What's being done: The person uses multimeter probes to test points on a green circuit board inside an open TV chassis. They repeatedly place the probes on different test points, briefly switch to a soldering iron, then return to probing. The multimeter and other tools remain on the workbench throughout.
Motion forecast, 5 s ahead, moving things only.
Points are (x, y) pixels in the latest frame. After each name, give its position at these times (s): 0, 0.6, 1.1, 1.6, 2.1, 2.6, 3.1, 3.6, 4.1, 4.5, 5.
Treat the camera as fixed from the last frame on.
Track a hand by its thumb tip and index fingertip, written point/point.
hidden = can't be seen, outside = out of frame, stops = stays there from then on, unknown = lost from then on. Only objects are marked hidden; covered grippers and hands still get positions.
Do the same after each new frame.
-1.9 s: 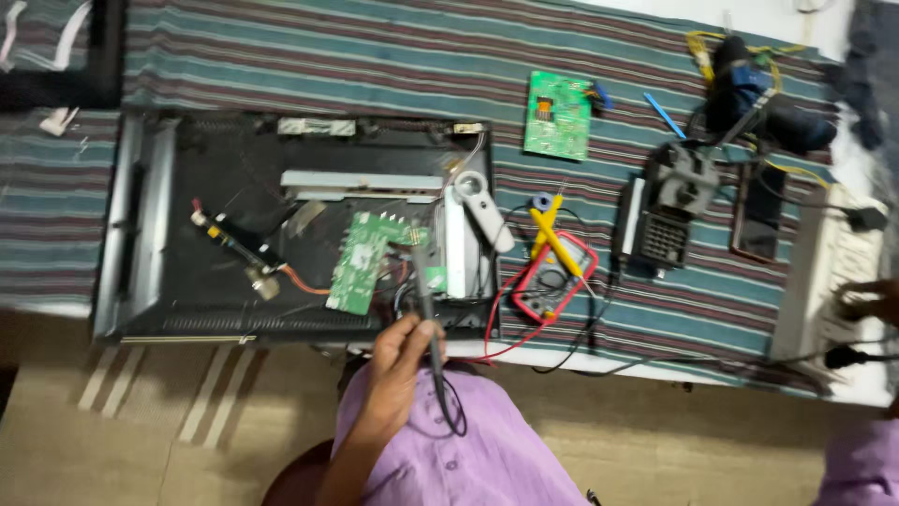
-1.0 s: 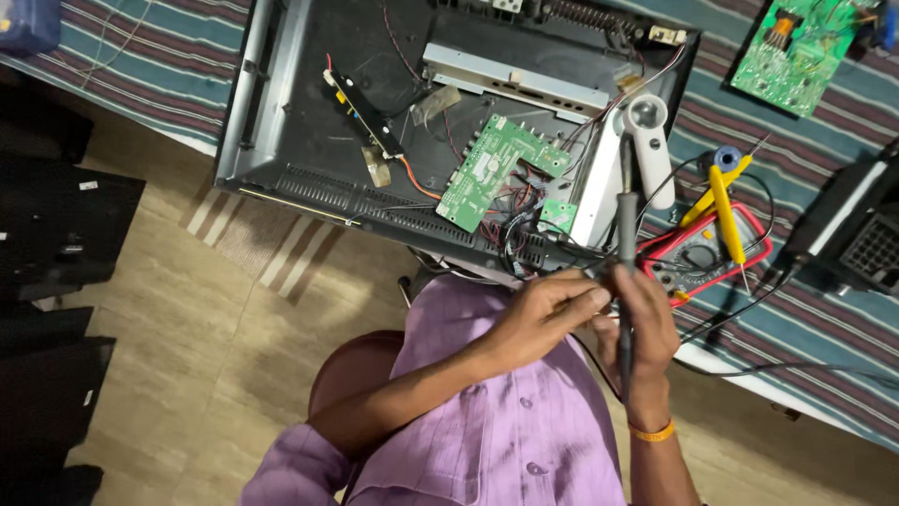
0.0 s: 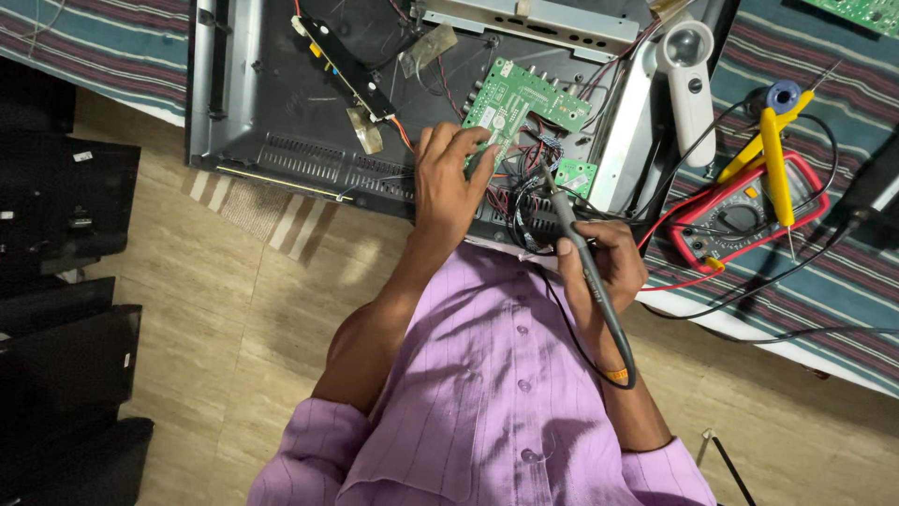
grey soldering iron: (582, 257) (629, 260) (626, 302) (634, 315) (645, 316) (650, 313) (646, 332) (653, 354) (687, 367) (691, 377) (707, 374)
left hand: (493, 153)/(485, 139) (545, 160)/(543, 149) (566, 211)/(565, 207) (590, 248)/(587, 248) (610, 261)/(613, 256) (614, 258)/(618, 254) (611, 270)/(608, 267) (621, 289)/(614, 288) (654, 306)/(650, 303) (641, 298)/(637, 300) (659, 298)/(654, 299)
right hand: (566, 241)/(580, 231) (621, 249)/(636, 232) (617, 295)/(640, 279) (632, 312)/(643, 302) (648, 315)/(660, 309) (652, 316)/(664, 305) (649, 336)/(660, 326) (658, 360)/(669, 351) (694, 378)/(706, 368) (699, 386)/(711, 378) (717, 385)/(728, 376)

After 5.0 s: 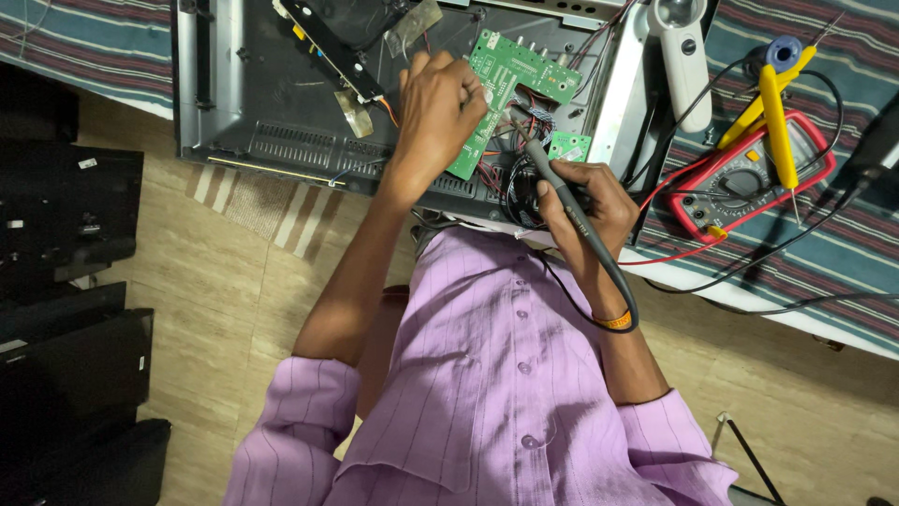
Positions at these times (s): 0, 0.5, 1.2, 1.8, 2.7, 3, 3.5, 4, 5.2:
grey soldering iron: (566, 200) (576, 197) outside hidden hidden hidden hidden hidden hidden
left hand: (481, 95)/(473, 96) (500, 84)/(497, 80) (518, 77)/(517, 65) unknown
right hand: (546, 182)/(559, 167) (553, 177)/(567, 162) outside unknown

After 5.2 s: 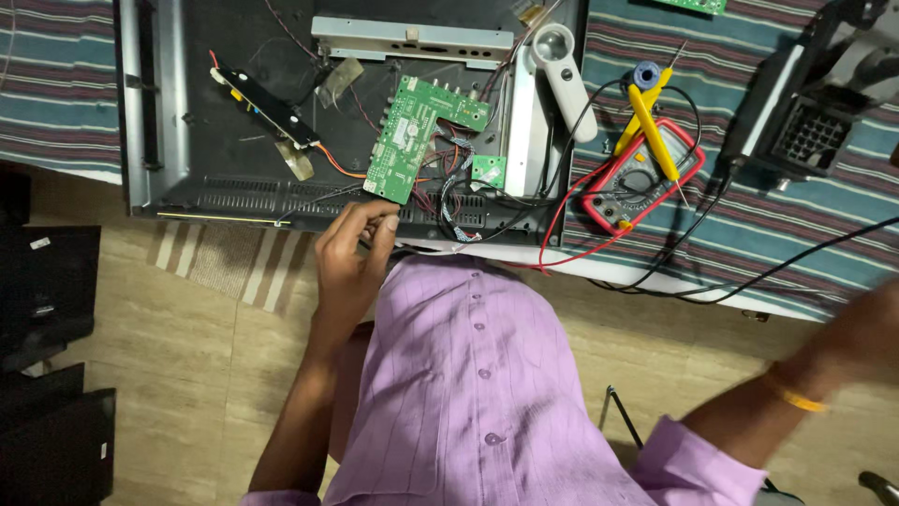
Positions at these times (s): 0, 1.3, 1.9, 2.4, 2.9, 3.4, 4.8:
yellow probe with black lead: (655, 135) (644, 161) (306, 240) (278, 216) (275, 150) (277, 80) (278, 15)
yellow probe with red lead: (634, 121) (634, 121) (634, 121) (585, 75) outside outside outside
left hand: (394, 218)/(392, 206) (418, 205)/(413, 172) (324, 216)/(331, 185) (271, 191)/(273, 175) (260, 100)/(252, 85) (252, 14)/outside outside
right hand: (875, 255)/(871, 251) (636, 173)/(653, 135) (623, 124)/(628, 104) (615, 93)/(613, 73) outside outside outside

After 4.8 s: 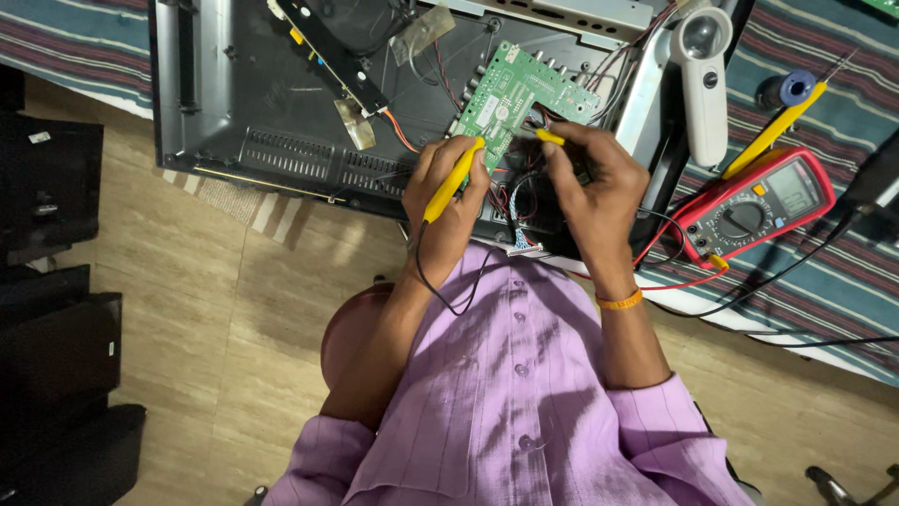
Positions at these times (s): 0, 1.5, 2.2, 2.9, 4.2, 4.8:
yellow probe with black lead: (452, 181) (415, 211) (412, 246) (421, 257) (430, 249) (437, 250)
yellow probe with red lead: (552, 138) (515, 166) (511, 205) (516, 220) (514, 213) (523, 214)
left hand: (480, 153)/(471, 137) (445, 183)/(440, 167) (443, 220)/(438, 206) (452, 231)/(445, 219) (457, 228)/(451, 214) (465, 228)/(459, 214)
right hand: (553, 145)/(560, 128) (514, 178)/(517, 157) (512, 215)/(509, 197) (518, 226)/(514, 206) (519, 220)/(517, 203) (526, 221)/(525, 202)

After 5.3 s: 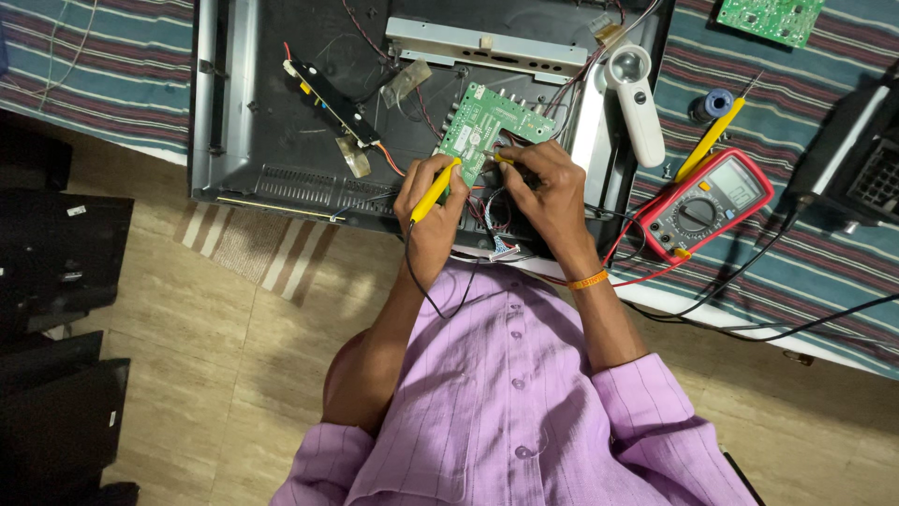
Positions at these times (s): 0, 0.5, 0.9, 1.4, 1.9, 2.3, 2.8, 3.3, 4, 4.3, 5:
yellow probe with black lead: (434, 191) (432, 191) (438, 190) (438, 190) (441, 191) (442, 192) (441, 189) (441, 190) (427, 228) (552, 273) (732, 236)
yellow probe with red lead: (503, 159) (501, 159) (508, 158) (508, 158) (511, 159) (511, 160) (511, 157) (511, 158) (557, 189) (589, 273) (756, 243)
left hand: (455, 169)/(449, 158) (453, 170)/(447, 159) (460, 170)/(454, 159) (461, 168)/(454, 157) (462, 168)/(456, 158) (463, 170)/(457, 159) (462, 168)/(456, 157) (462, 169)/(456, 158) (455, 206)/(447, 196) (577, 282)/(575, 255) (567, 308)/(568, 294)
right hand: (506, 168)/(505, 152) (504, 167)/(503, 152) (511, 167)/(510, 152) (512, 167)/(509, 151) (512, 166)/(511, 151) (513, 167)/(512, 152) (514, 166)/(511, 150) (514, 167)/(511, 151) (555, 195)/(559, 177) (592, 272)/(589, 245) (743, 260)/(740, 232)

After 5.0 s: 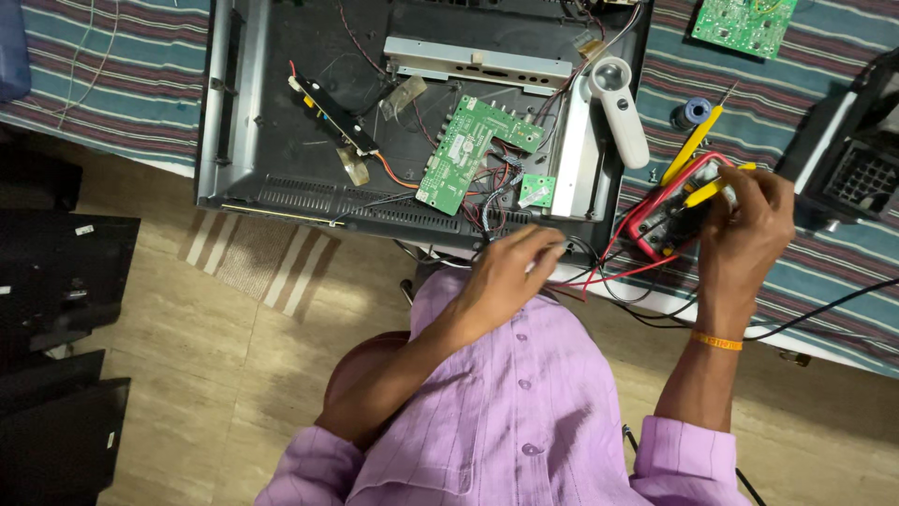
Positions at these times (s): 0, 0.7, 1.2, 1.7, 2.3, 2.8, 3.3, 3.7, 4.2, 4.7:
grey soldering iron: hidden outside outside (814, 10) (507, 64) (476, 51) (470, 57) (465, 47) (487, 49) (741, 82)
yellow probe with black lead: (716, 186) (712, 84) stops
yellow probe with red lead: (736, 174) outside stops
left hand: (556, 253)/(557, 240) (411, 147)/(407, 138) (416, 134)/(408, 129) (412, 51)/(401, 36) (425, 22)/(417, 26) (414, 26)/(406, 31) (408, 23)/(400, 30) (410, 21)/(402, 29) (412, 25)/(401, 33) outside/(370, 9)
right hand: (728, 203)/(722, 173) outside outside outside (489, 88)/(501, 75) (464, 78)/(475, 62) (458, 88)/(465, 64) (461, 88)/(447, 61) (482, 85)/(475, 59) (714, 77)/(730, 67)

